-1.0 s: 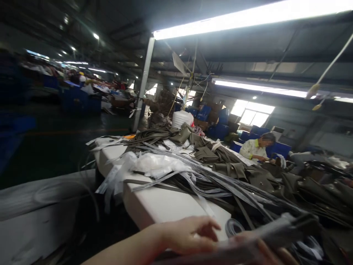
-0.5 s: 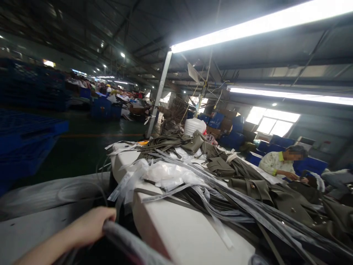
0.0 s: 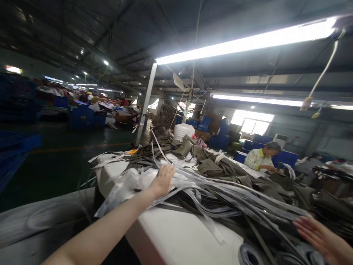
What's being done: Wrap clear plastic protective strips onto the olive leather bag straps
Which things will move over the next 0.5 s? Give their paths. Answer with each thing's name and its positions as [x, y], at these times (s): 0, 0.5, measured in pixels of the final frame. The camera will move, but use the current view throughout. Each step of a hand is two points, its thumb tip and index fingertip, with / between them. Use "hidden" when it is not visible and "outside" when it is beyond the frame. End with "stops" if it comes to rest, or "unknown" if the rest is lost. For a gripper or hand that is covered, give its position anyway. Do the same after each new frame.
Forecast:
left hand: [173, 185]/[174, 171] [192, 246]/[189, 229]
right hand: [309, 216]/[295, 218] outside

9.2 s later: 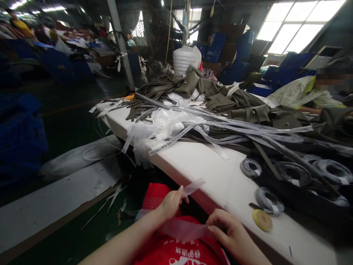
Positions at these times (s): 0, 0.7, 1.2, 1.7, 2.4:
clear plastic sleeves: [183, 227] [195, 215] [197, 223] [224, 209] [218, 205]
left hand: [184, 187]/[187, 204] [193, 203]/[188, 207] [192, 223]/[200, 224] [225, 222]/[216, 228] [219, 208]/[211, 217]
right hand: [208, 225]/[209, 231] [212, 214]/[214, 218] [211, 220]/[213, 226] [233, 220]/[226, 215] [246, 216]/[242, 204]

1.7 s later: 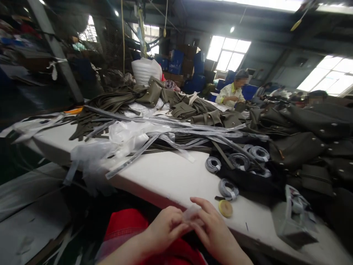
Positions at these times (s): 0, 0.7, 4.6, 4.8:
left hand: [191, 228]/[184, 238] [185, 215]/[179, 228] unknown
right hand: [199, 222]/[193, 220] [209, 213]/[206, 203] [207, 185]/[204, 202] unknown

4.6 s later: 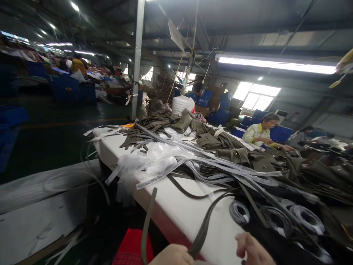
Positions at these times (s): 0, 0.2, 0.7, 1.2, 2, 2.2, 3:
clear plastic sleeves: hidden hidden hidden outside [172, 243] [174, 251] [172, 237]
pair of olive leather straps: hidden hidden [216, 226] [235, 222] [248, 234] [246, 235] [221, 215]

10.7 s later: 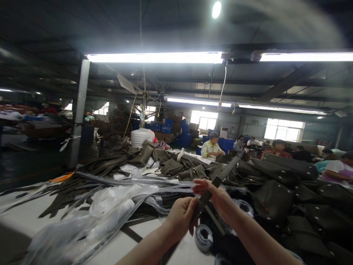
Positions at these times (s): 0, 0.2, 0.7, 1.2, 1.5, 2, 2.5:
clear plastic sleeves: [168, 254] [173, 250] [176, 244] [163, 255] [151, 262] outside [174, 160]
pair of olive leather straps: [204, 200] [206, 201] [204, 199] [192, 206] [162, 243] outside [174, 160]
left hand: [200, 195]/[197, 217] [199, 200]/[196, 220] [205, 191]/[202, 210] [197, 187]/[197, 205] [185, 180]/[189, 197] [57, 174]/[48, 191] unknown
right hand: [206, 178]/[196, 182] [229, 160]/[227, 163] [226, 164]/[215, 166] [211, 174]/[196, 177] [194, 201]/[179, 206] unknown

